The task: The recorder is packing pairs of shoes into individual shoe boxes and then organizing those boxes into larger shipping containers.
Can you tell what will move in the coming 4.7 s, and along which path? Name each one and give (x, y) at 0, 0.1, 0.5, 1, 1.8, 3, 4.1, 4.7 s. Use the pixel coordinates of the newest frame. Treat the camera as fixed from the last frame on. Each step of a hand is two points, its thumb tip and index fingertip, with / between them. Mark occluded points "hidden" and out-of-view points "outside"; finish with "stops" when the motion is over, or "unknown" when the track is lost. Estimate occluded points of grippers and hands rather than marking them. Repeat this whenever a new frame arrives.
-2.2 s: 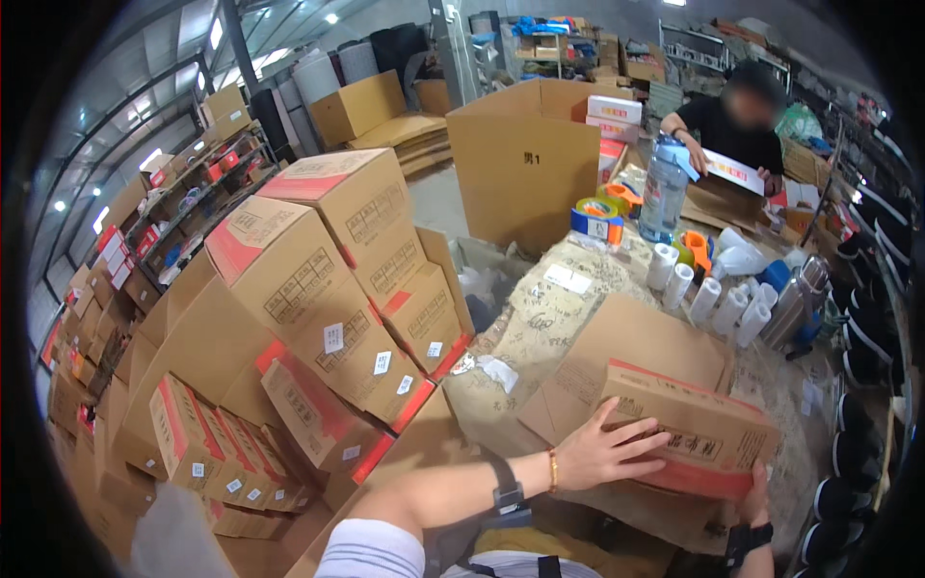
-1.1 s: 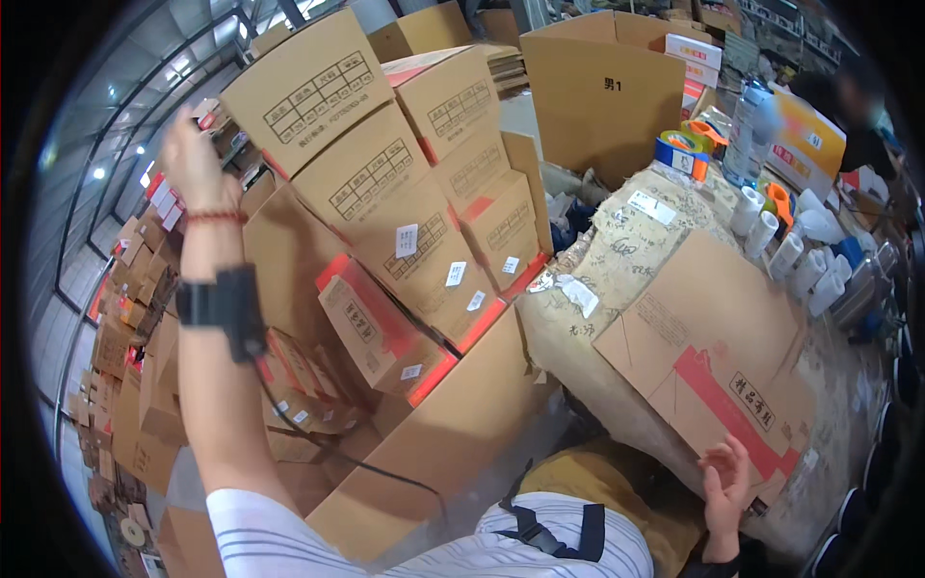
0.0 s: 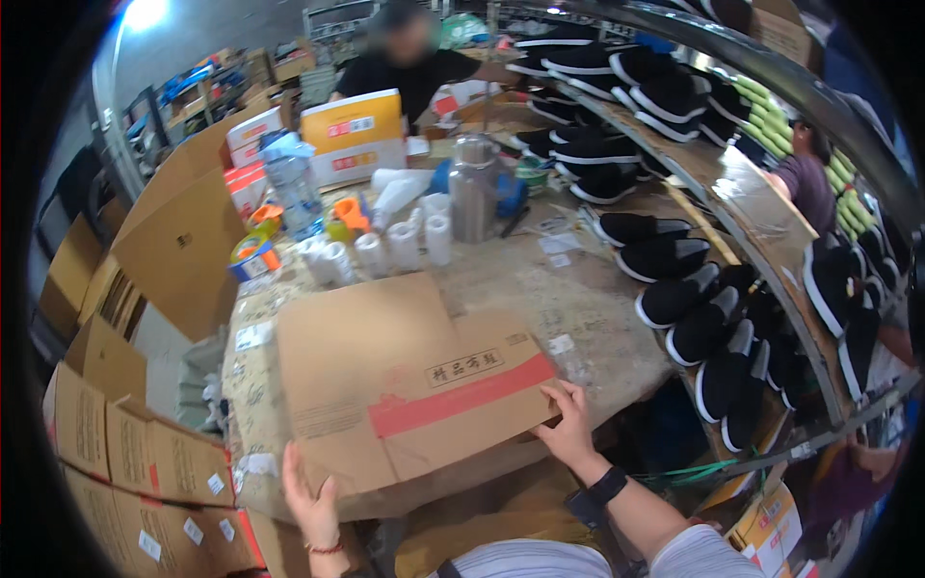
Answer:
brown shoe box with red stripe: (412, 379) (417, 379) (373, 415) (402, 386) (399, 381) (394, 373) (420, 375) (415, 378)
left hand: (331, 484)/(290, 447) (319, 491)/(278, 456) (328, 475)/(307, 460) (253, 349)/(275, 331) (344, 396)/(303, 342) (397, 406)/(370, 361) (398, 416)/(380, 373) (380, 412)/(362, 366)
right hand: (522, 432)/(543, 387) (524, 425)/(547, 387) (515, 454)/(496, 417) (513, 392)/(483, 384) (492, 316)/(505, 271) (428, 396)/(419, 357) (522, 359)/(522, 318) (688, 286)/(697, 296)

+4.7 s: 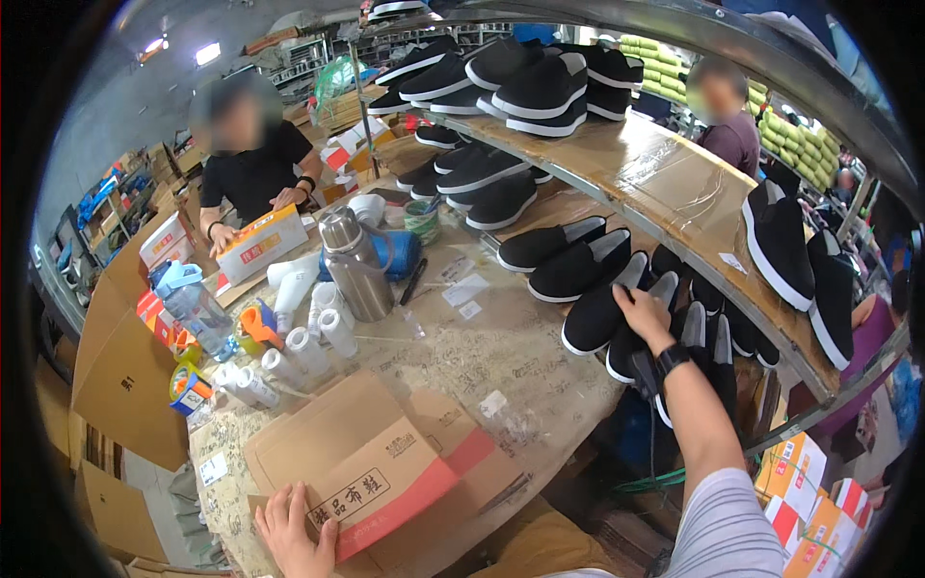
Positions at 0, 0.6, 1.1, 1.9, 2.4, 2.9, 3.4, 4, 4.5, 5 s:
brown shoe box with red stripe: (354, 484) (327, 462) (320, 464) (320, 464) (342, 481) (340, 469) (351, 469) (335, 465) stops
black slip-on shoe with white sole: (600, 308) (538, 421) (345, 475) (345, 500) hidden hidden hidden hidden hidden hidden
black slip-on shoe with white sole: (636, 340) (605, 369) (472, 450) (306, 479) hidden hidden hidden hidden hidden hidden
left hand: (334, 525)/(301, 490) (392, 527)/(376, 504) (334, 516)/(336, 497) (298, 485)/(256, 456) (300, 529)/(292, 506) (361, 525)/(318, 466) (342, 488)/(304, 453) stops
right hand: (618, 291)/(632, 295) (591, 324)/(573, 328) (479, 428)/(449, 433) (376, 399)/(365, 388) (403, 395)/(375, 350) (400, 463)/(351, 425) (348, 405)/(330, 375) (310, 362)/(315, 385) (338, 445)/(355, 438) (335, 448)/(349, 440)

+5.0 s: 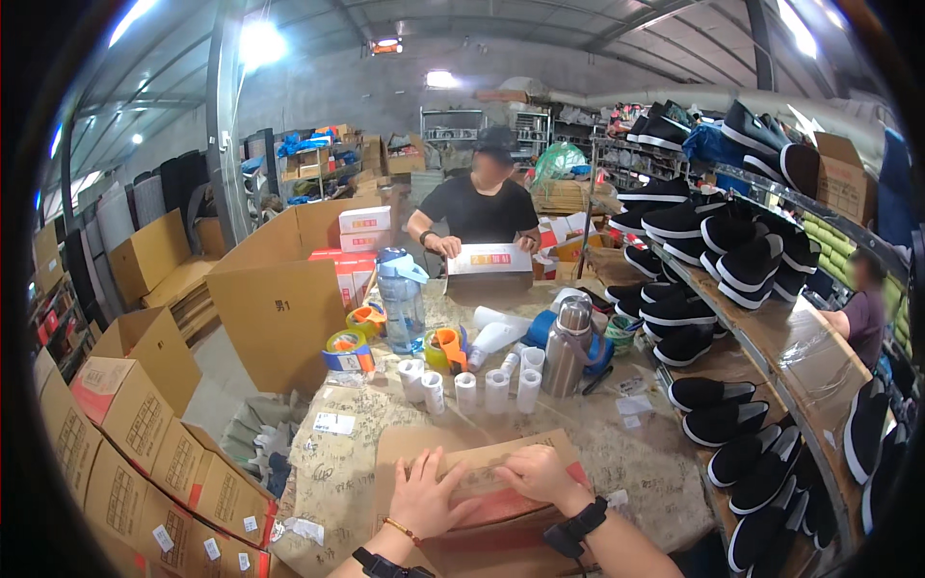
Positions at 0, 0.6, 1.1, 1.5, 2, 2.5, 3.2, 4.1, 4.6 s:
right hand: (497, 471)/(509, 472) (496, 470)/(505, 469) (656, 419)/(648, 436) (600, 404)/(599, 412) (500, 448)/(506, 439) (499, 455)/(504, 447) (498, 456)/(503, 447) (497, 456)/(503, 446) (512, 450)/(517, 436)

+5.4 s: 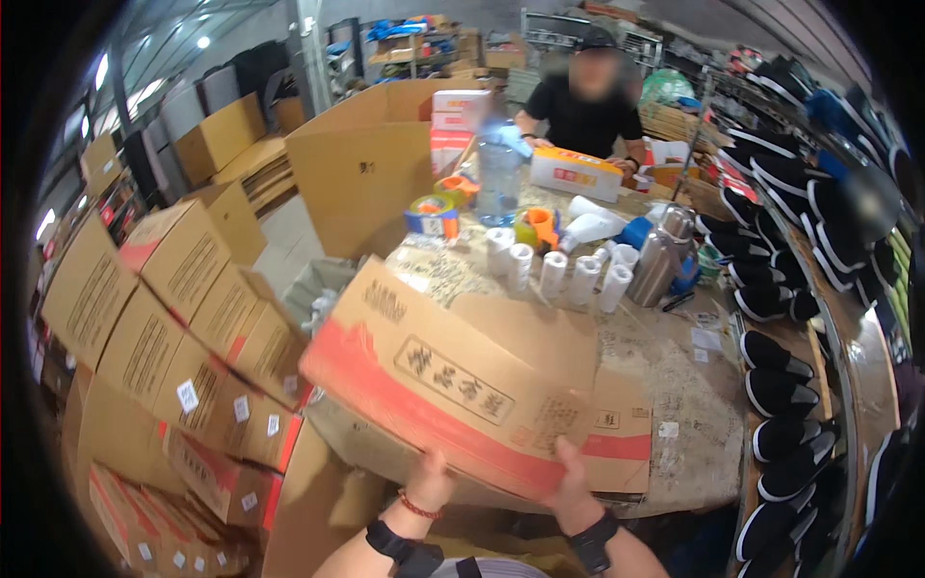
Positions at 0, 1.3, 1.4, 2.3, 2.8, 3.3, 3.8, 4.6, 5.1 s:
brown shoe box with red stripe: (448, 383) (349, 410) (342, 408) (135, 521) hidden hidden hidden hidden hidden
brown shoe box with red stripe: (578, 390) (578, 390) (578, 390) (578, 390) (578, 390) (578, 390) (578, 390) (551, 340) (527, 355)
left hand: (440, 447)/(423, 403) (360, 501)/(287, 417) (379, 492)/(293, 417) outside unknown
right hand: (552, 442)/(560, 395) (395, 484)/(395, 389) (396, 489)/(404, 398) outside/(159, 520) (336, 552)/(319, 535) (333, 502)/(318, 470) (489, 458)/(481, 435) (591, 497)/(623, 455) (605, 486)/(635, 453)

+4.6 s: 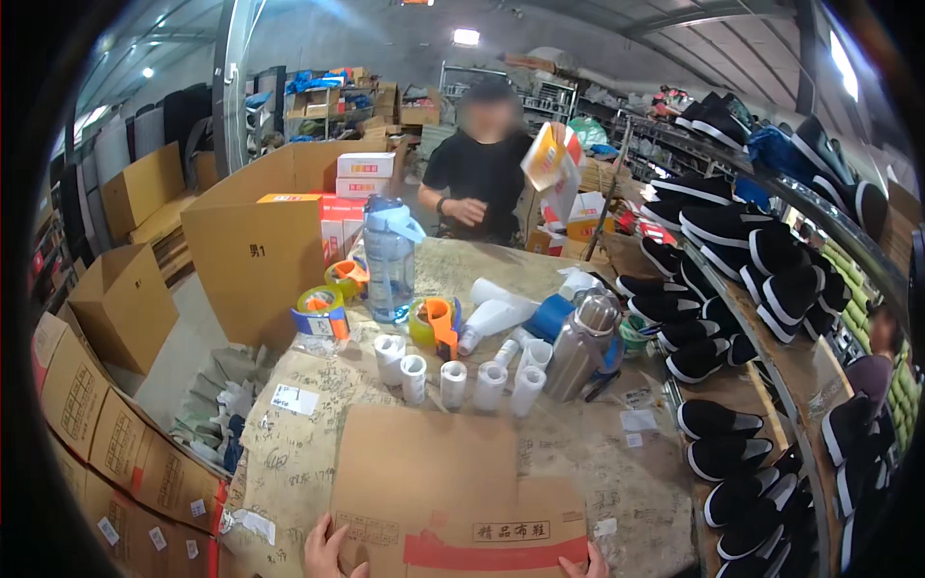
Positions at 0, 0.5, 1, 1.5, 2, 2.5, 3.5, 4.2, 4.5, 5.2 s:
left hand: (361, 563)/(342, 526) (343, 570)/(332, 524) outside/(329, 529) outside/(339, 538) stops
right hand: outside/(561, 557) outside/(574, 553) outside/(572, 555) (563, 571)/(574, 550) (558, 576)/(575, 551) (562, 572)/(574, 552) stops

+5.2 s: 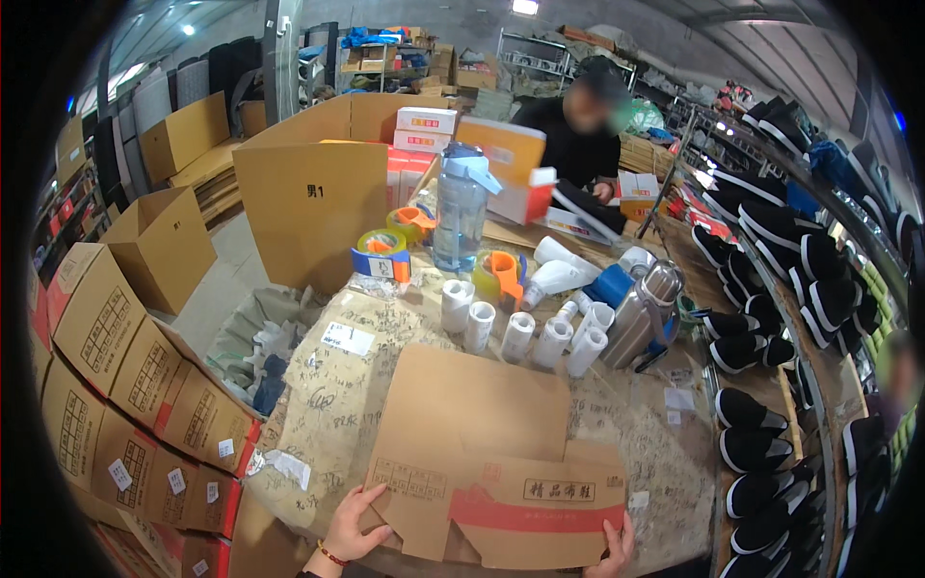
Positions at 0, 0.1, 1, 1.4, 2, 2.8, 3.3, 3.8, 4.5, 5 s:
brown shoe box with red stripe: (488, 458) (488, 457) (493, 459) (496, 470) (524, 487) (513, 464) (524, 499) (475, 476) (455, 423) (428, 430)
left hand: (393, 529)/(382, 488) (393, 529)/(382, 487) (396, 529)/(386, 490) (391, 531)/(379, 487) (421, 472)/(410, 410) (442, 465)/(425, 397) (419, 519)/(410, 468) (441, 539)/(443, 486) (442, 495)/(439, 443) (462, 498)/(445, 465)

